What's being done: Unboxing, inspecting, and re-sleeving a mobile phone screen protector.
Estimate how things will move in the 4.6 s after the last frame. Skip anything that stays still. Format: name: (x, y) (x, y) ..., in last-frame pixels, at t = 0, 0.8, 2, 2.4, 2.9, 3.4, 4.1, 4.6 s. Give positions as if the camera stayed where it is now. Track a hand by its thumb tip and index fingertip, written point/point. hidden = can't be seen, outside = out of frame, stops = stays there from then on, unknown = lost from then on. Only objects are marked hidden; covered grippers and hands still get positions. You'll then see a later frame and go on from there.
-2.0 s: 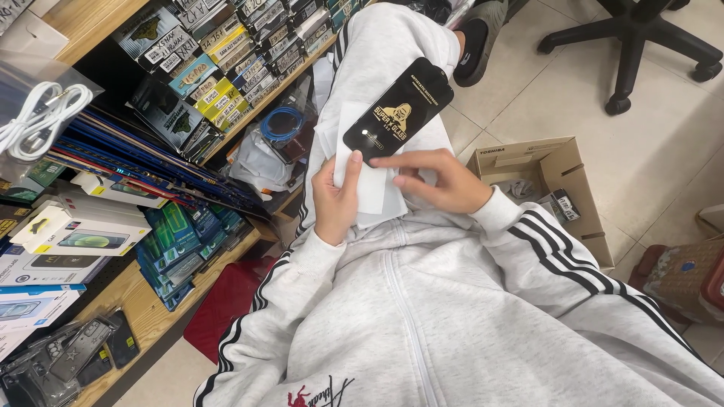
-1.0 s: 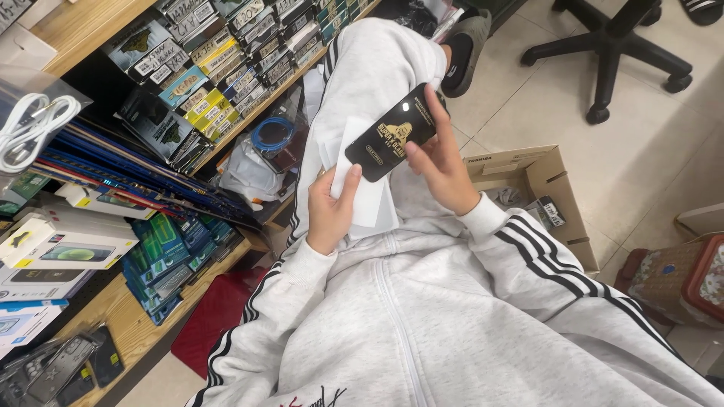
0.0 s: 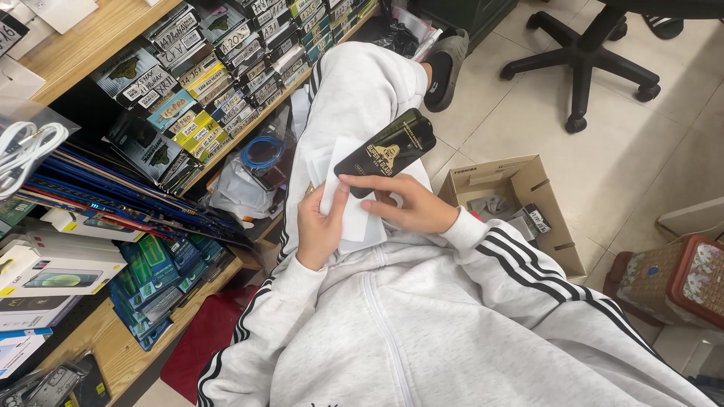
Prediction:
black screen protector with gold logo: (385, 151) (389, 155) (419, 120) (398, 151) (396, 152) (383, 163) (393, 177) (525, 192)
white translucent sleeve: (350, 209) (353, 207) (371, 204) (375, 208) (376, 204) (375, 193) (393, 178) (525, 192)
stack of sleeved screen protectors: (368, 234) (368, 233) (336, 177) (339, 174) (340, 176) (337, 174) (346, 189) (352, 201)
left hand: (351, 177)/(349, 207) (350, 180)/(350, 209) (363, 190)/(364, 193) (366, 190)/(367, 192) (363, 193)/(365, 195) (362, 189)/(362, 184) (355, 186)/(364, 178) (354, 186)/(364, 178)
right hand: (367, 203)/(345, 180) (383, 169)/(381, 157) (438, 126)/(435, 116) (418, 135)/(409, 122) (403, 146)/(423, 101) (387, 166)/(403, 107) (410, 151)/(412, 126) (547, 184)/(559, 179)

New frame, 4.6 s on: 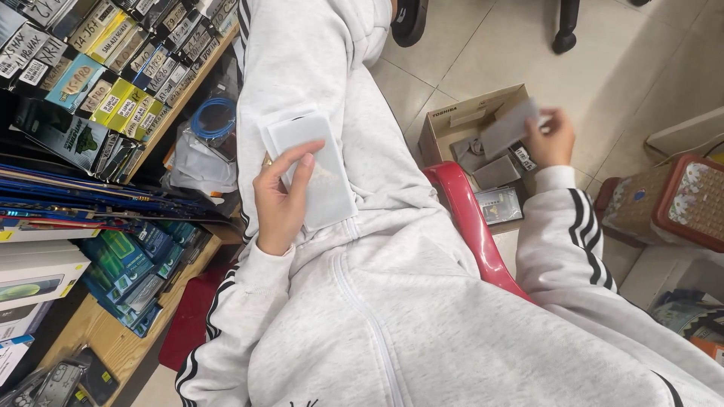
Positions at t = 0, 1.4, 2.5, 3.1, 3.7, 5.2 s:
black screen protector with gold logo: (316, 171) (314, 172) (331, 169) (347, 112) (384, 65) (335, 102)
white translucent sleeve: (316, 171) (314, 172) (330, 169) (324, 169) (316, 165) (315, 181)
stack of sleeved screen protectors: (310, 173) (309, 175) (284, 147) (283, 147) (277, 139) (273, 140)
left hand: (309, 155)/(320, 143) (311, 163)/(320, 144) (327, 164)/(320, 148) (325, 163)/(325, 181) (317, 155)/(321, 178) (305, 146)/(316, 172)
right hand: (533, 116)/(546, 110) (455, 66)/(451, 54) (343, 105)/(339, 112) (386, 65)/(379, 66) (407, 53)/(396, 56) (333, 146)/(301, 115)

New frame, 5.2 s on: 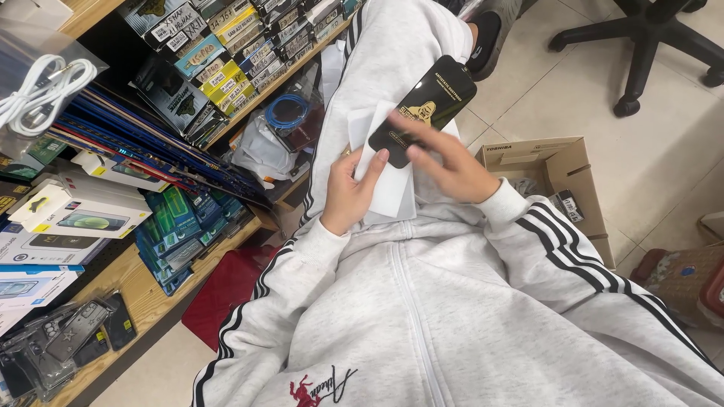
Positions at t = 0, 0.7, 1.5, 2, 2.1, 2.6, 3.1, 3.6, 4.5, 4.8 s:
right hand: (411, 149)/(390, 117) (431, 120)/(439, 72) (444, 125)/(446, 75) (416, 167)/(393, 143) (430, 139)/(421, 91) (400, 186)/(379, 144) (413, 145)/(408, 95) (437, 115)/(463, 56) (453, 109)/(479, 51) (425, 135)/(422, 121)

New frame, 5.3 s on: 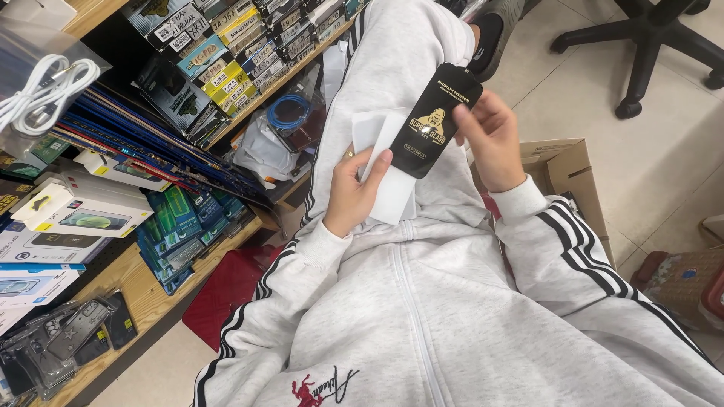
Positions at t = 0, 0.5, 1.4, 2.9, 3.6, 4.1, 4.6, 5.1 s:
black screen protector with gold logo: (434, 121) (478, 77) (425, 121) (537, 207) (535, 218) hidden hidden hidden
white translucent sleeve: (391, 181) (396, 174) (398, 173) (537, 207) (535, 218) hidden hidden hidden
black screen protector with gold logo: hidden hidden hidden (388, 170) (388, 171) (388, 172) (402, 163) (401, 157)
white translucent sleeve: hidden hidden hidden (388, 170) (388, 171) (388, 172) (402, 163) (401, 157)
stack of sleeved screen protectors: (365, 136) (368, 133) (369, 136) (385, 171) (385, 171) (384, 173) (367, 155) (366, 146)
left hand: (393, 148)/(401, 160) (395, 158)/(380, 183) (393, 157)/(395, 178) (388, 152)/(405, 156) (387, 155)/(405, 157) (387, 165)/(401, 156) (394, 162)/(393, 135) (394, 161)/(398, 148)
right hand: (454, 106)/(454, 96) (518, 81)/(518, 87) (455, 106)/(465, 77) (558, 208)/(565, 201) (562, 217)/(571, 213) (504, 88)/(501, 79) (420, 133)/(419, 106) (431, 125)/(426, 97)

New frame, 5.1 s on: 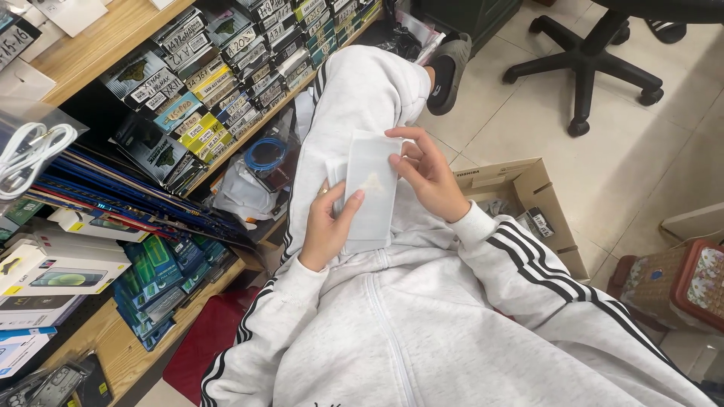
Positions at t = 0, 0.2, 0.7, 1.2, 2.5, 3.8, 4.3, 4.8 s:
black screen protector with gold logo: (371, 188) (374, 193) (377, 198) (378, 199) (458, 125) (386, 154) stops
white translucent sleeve: (371, 188) (374, 193) (377, 198) (378, 197) (376, 188) (353, 200) stops
stack of sleeved screen protectors: (337, 180) (339, 178) (343, 178) (343, 177) (342, 175) (371, 237) stops
left hand: (364, 192)/(368, 180) (366, 193)/(370, 186) (369, 194)/(373, 194) (371, 195)/(372, 200) (370, 186)/(373, 193) (349, 181)/(353, 210) (348, 174)/(356, 204) (344, 177)/(357, 200)
right hand: (394, 156)/(387, 133) (399, 151)/(388, 138) (396, 149)/(391, 144) (406, 145)/(398, 156) (484, 106)/(468, 102) (390, 168)/(374, 135) (373, 195)/(349, 178) (388, 171)/(373, 135)

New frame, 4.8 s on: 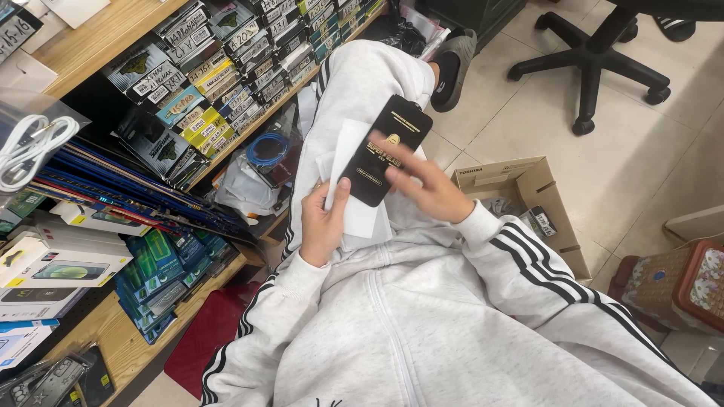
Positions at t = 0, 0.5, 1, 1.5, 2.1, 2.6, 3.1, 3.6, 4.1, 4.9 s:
black screen protector with gold logo: (386, 150) (380, 143) (383, 150) (383, 147) (391, 155) (388, 153) (384, 153) (386, 150) (389, 152) (418, 140)
stack of sleeved screen protectors: (376, 234) (373, 234) (377, 233) (377, 233) (378, 235) (378, 234) (378, 235) (375, 235) (379, 233) (334, 175)
left hand: (347, 174)/(359, 197) (338, 176)/(352, 196) (348, 174)/(357, 202) (343, 176)/(350, 204) (351, 173)/(359, 203) (348, 172)/(362, 198) (350, 174)/(361, 202) (342, 178)/(356, 196) (348, 178)/(361, 194) (355, 188)/(362, 195)
right hand: (391, 168)/(376, 132) (376, 211)/(352, 206) (412, 144)/(422, 94) (379, 184)/(353, 161) (372, 203)/(349, 175) (391, 172)/(377, 133) (406, 153)/(412, 106) (379, 213)/(356, 202) (406, 149)/(399, 143) (410, 139)/(413, 138)

